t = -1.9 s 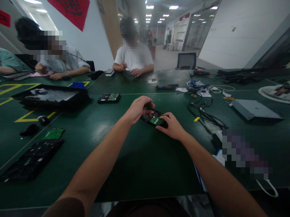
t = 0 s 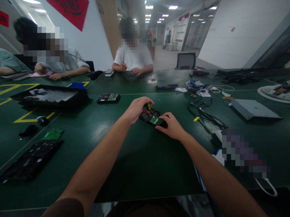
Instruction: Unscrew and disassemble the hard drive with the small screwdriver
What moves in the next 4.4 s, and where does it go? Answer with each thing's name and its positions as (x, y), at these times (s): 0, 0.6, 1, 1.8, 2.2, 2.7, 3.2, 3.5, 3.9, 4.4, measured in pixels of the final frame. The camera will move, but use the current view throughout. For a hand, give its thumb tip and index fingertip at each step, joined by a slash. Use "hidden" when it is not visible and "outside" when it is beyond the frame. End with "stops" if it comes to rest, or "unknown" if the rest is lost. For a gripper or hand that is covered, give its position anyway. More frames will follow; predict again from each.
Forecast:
right hand: (157, 127)/(159, 118) (157, 127)/(158, 118) (157, 127)/(159, 118) (157, 127)/(159, 118) (157, 127)/(159, 117) (158, 127)/(160, 117) (159, 123)/(160, 117) (163, 119)/(163, 115) (163, 120)/(163, 116) (161, 121)/(162, 116)

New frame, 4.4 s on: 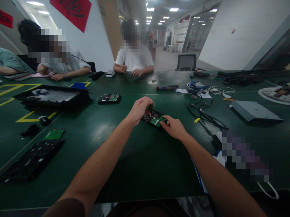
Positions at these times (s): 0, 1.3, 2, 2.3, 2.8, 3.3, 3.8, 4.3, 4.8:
left hand: (152, 101)/(153, 104) (151, 100)/(153, 103) (152, 102)/(155, 104) (152, 101)/(153, 102) (152, 100)/(154, 103) (150, 99)/(153, 101) (154, 103)/(154, 97) (156, 104)/(155, 99) (155, 104)/(156, 99)

